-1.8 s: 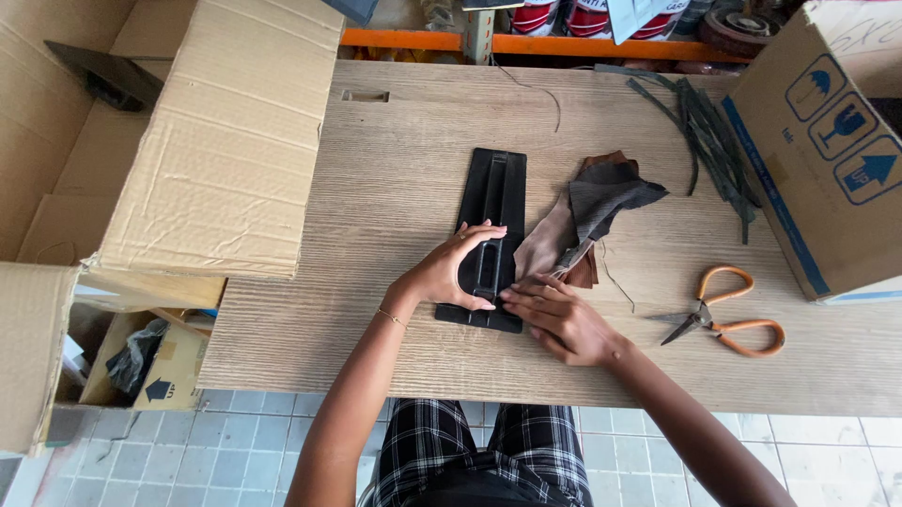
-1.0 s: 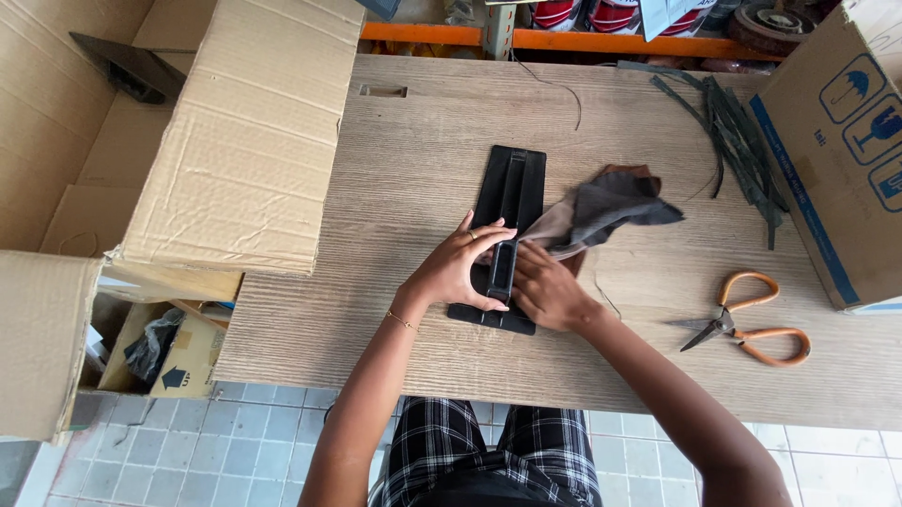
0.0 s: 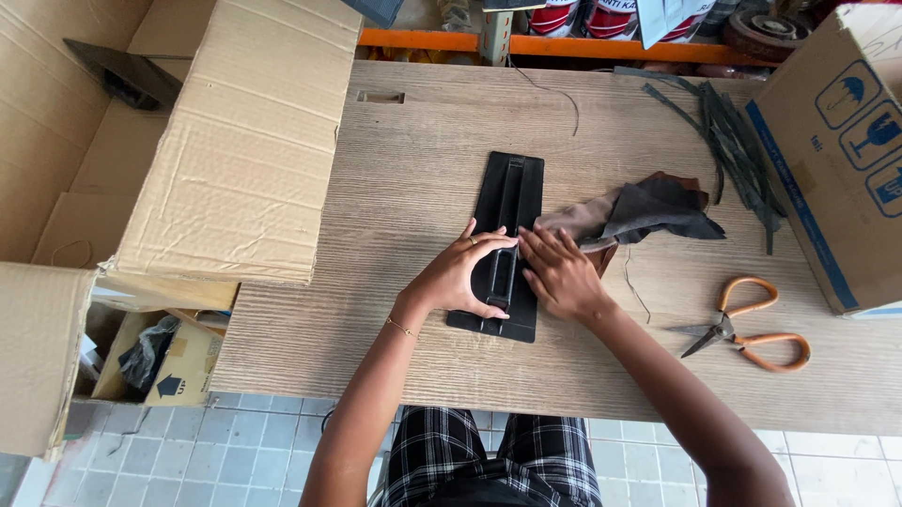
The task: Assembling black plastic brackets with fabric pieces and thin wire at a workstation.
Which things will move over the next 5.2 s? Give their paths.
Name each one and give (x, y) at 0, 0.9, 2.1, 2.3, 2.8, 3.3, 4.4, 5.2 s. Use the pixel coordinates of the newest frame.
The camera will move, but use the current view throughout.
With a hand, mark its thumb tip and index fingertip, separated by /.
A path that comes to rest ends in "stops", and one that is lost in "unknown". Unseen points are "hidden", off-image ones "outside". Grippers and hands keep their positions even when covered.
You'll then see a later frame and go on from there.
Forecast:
brown and dark grey cloth rag: (634, 217) (648, 202) (628, 192) (622, 195) (625, 189) (631, 188) (626, 184) (612, 176)
right hand: (526, 270)/(520, 235) (529, 177)/(533, 156) (528, 215)/(516, 187) (534, 224)/(514, 204) (526, 203)/(514, 168) (536, 212)/(518, 180) (517, 196)/(516, 173) (514, 207)/(501, 179)

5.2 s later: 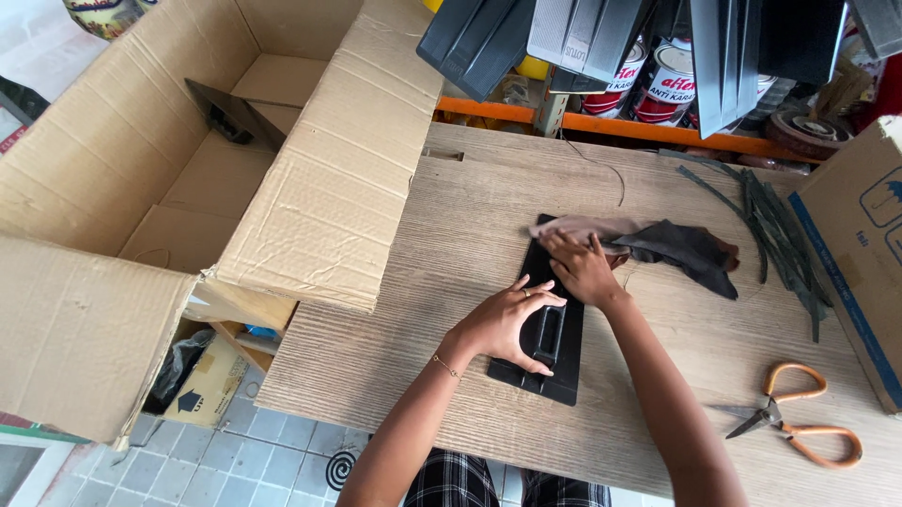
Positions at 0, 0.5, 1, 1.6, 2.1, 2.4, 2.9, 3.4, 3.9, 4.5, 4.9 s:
brown and dark grey cloth rag: (651, 245) (647, 237) (634, 235) (655, 235) (658, 245) (650, 244) (669, 238) (660, 238) (668, 238) (679, 252) (668, 303)
right hand: (553, 262)/(543, 235) (548, 246)/(541, 220) (536, 286)/(527, 252) (544, 238)/(551, 208) (562, 282)/(561, 255) (568, 295)/(558, 268) (562, 247)/(563, 221) (570, 276)/(558, 253) (570, 245)/(564, 224) (583, 273)/(579, 240) (575, 366)/(562, 326)

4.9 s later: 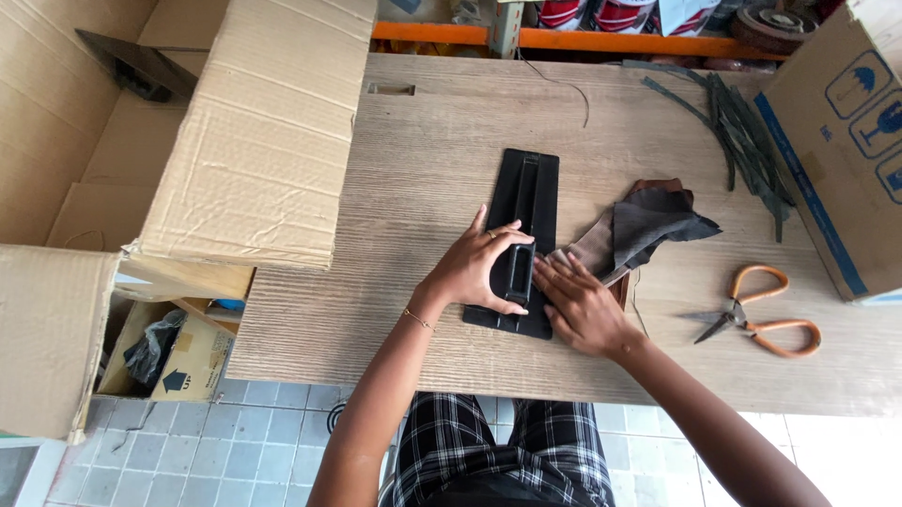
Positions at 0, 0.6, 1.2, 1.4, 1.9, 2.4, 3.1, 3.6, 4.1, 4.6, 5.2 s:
brown and dark grey cloth rag: (637, 231) (642, 273) (668, 222) (665, 215) (659, 217) (598, 260) (601, 257) (625, 207) (626, 241) (611, 305) (606, 304)
left hand: (523, 316)/(529, 240) (522, 314)/(529, 239) (522, 319)/(532, 243) (523, 321)/(533, 244) (524, 319)/(529, 241) (517, 307)/(526, 232) (524, 322)/(510, 214) (527, 325)/(528, 237) (532, 319)/(534, 240) (550, 309)/(530, 229) (544, 303)/(533, 229)
right hand: (550, 305)/(535, 267) (551, 375)/(529, 330) (546, 211)/(540, 184) (546, 183)/(544, 160) (539, 234)/(535, 203) (516, 321)/(502, 304) (538, 284)/(516, 246) (531, 206)/(524, 175) (548, 263)/(533, 237) (481, 385)/(510, 325) (458, 372)/(491, 314)

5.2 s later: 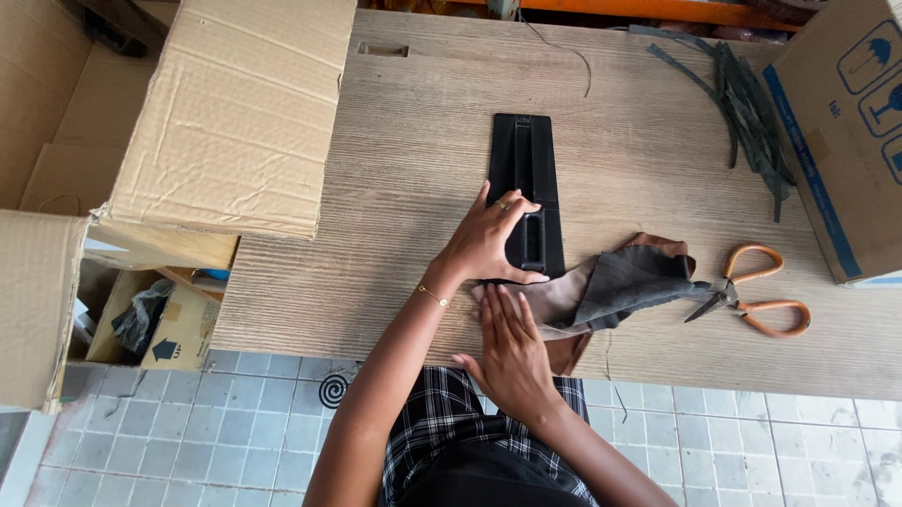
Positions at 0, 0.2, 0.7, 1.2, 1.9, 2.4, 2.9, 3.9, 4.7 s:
brown and dark grey cloth rag: (609, 287) (609, 287) (684, 233) (675, 239) stops
thin dark green tie strip: hidden hidden hidden (738, 242) (706, 225) (685, 227) (611, 243) (546, 197) (531, 183)
left hand: (544, 285)/(534, 209) (537, 282)/(531, 208) (593, 269)/(595, 204) (731, 246)/(719, 230) (704, 232)/(702, 238) (677, 259)/(669, 255) (606, 279)/(602, 268) (547, 225)/(525, 224) (523, 216)/(501, 211)
right hand: (454, 353)/(489, 296) (464, 371)/(480, 305) (597, 267)/(587, 242) (742, 237)/(758, 226) (715, 242)/(722, 236) (694, 256)/(683, 246) (605, 279)/(600, 273) (571, 220)/(571, 212) (695, 166)/(750, 133)

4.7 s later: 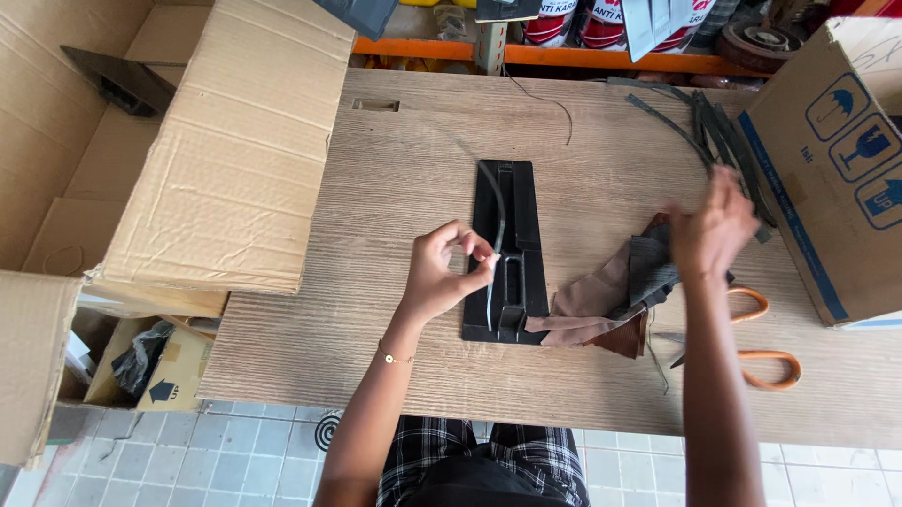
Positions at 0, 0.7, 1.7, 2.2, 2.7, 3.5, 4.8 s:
thin dark green tie strip: (500, 232) (578, 251) (507, 266) (505, 256) (511, 233) (510, 233) (517, 250)
left hand: (495, 263)/(472, 260) (466, 259)/(466, 264) (482, 259)/(479, 257) (499, 249)/(494, 243) (500, 246)/(501, 234) (508, 242)/(508, 232) (515, 261)/(516, 255)
right hand: (670, 205)/(720, 174) (607, 257)/(602, 252) (548, 271)/(538, 258) (524, 266)/(510, 257) (515, 239)/(514, 234) (510, 256)/(514, 247) (530, 250)/(498, 230)

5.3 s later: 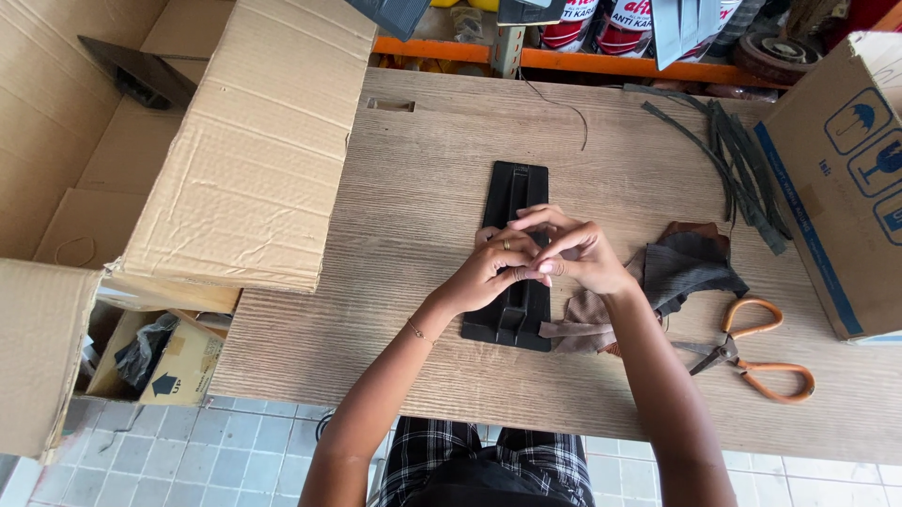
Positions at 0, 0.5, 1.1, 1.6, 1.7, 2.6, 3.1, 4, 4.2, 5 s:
left hand: (538, 279)/(541, 282) (544, 268)/(533, 245) (540, 269)/(522, 224) (538, 264)/(516, 223) (536, 263)/(514, 222) (537, 271)/(519, 212) (527, 257)/(511, 219) (524, 268)/(509, 243) (522, 266)/(503, 239) (528, 272)/(505, 242)
right hand: (541, 272)/(532, 267) (536, 270)/(552, 263) (543, 271)/(539, 263) (552, 266)/(556, 249) (554, 270)/(558, 246) (547, 270)/(545, 261) (524, 275)/(518, 267) (520, 272)/(521, 257) (534, 266)/(526, 252) (533, 265)/(552, 241)

